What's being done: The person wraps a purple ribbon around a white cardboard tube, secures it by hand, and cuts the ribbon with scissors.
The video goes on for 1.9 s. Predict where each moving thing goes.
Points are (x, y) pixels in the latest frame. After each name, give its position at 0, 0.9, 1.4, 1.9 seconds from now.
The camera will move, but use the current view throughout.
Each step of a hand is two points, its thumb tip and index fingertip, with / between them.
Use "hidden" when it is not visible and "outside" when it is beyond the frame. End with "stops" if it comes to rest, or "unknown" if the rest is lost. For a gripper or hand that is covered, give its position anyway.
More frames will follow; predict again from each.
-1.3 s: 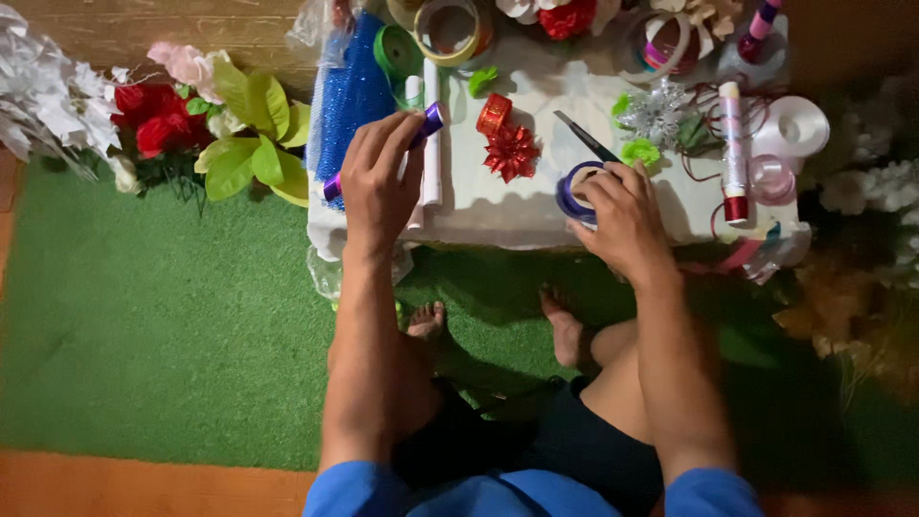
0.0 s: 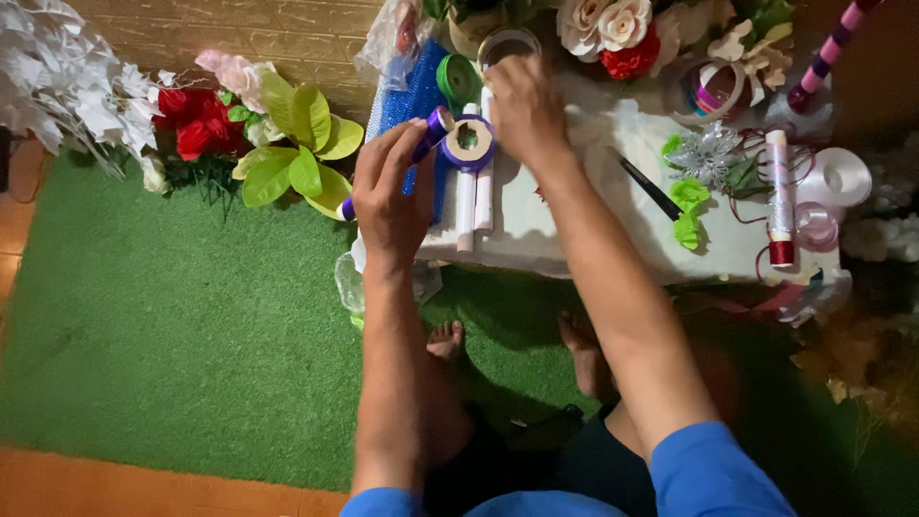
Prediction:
tube wrapped in purple ribbon: (401, 161) (517, 172) (578, 225) (553, 218)
yellow tape roll: (508, 56) (638, 162) (634, 186) (620, 197)
left hand: (426, 148)/(423, 126) (525, 188)/(518, 147) (581, 242)/(593, 208) (567, 223)/(567, 185)
right hand: (497, 96)/(490, 78) (607, 197)/(613, 201) (578, 223)/(590, 218) (576, 230)/(585, 225)

